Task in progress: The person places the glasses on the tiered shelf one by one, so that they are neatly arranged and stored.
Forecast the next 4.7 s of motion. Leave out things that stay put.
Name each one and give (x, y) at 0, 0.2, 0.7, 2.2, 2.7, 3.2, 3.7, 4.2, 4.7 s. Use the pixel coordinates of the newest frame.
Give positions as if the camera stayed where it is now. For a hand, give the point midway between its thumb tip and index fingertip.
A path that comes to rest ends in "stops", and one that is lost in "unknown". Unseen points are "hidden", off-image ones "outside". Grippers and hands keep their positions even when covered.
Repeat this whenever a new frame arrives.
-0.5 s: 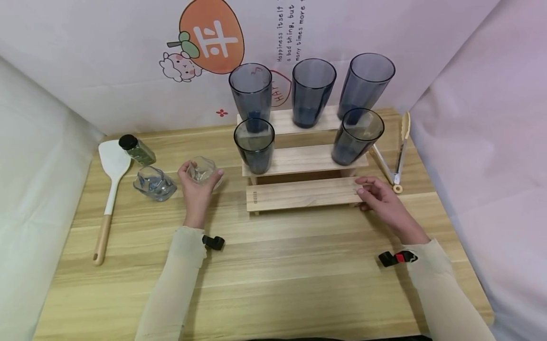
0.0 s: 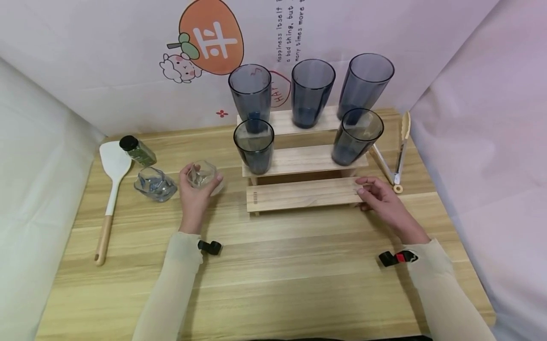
small clear glass: (203, 175) (205, 181) (237, 198) (348, 184) stops
left hand: (213, 170) (218, 176) (250, 193) (360, 180) (358, 182) (332, 199) (169, 179) (156, 172) (166, 175)

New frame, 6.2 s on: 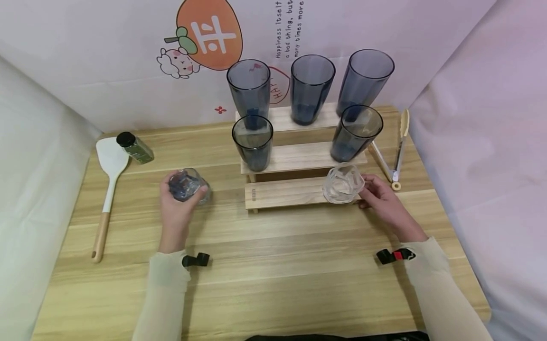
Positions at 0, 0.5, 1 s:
small blue-gray glass: (186, 186) (228, 191) (253, 191)
left hand: (197, 180) (240, 187) (265, 187)

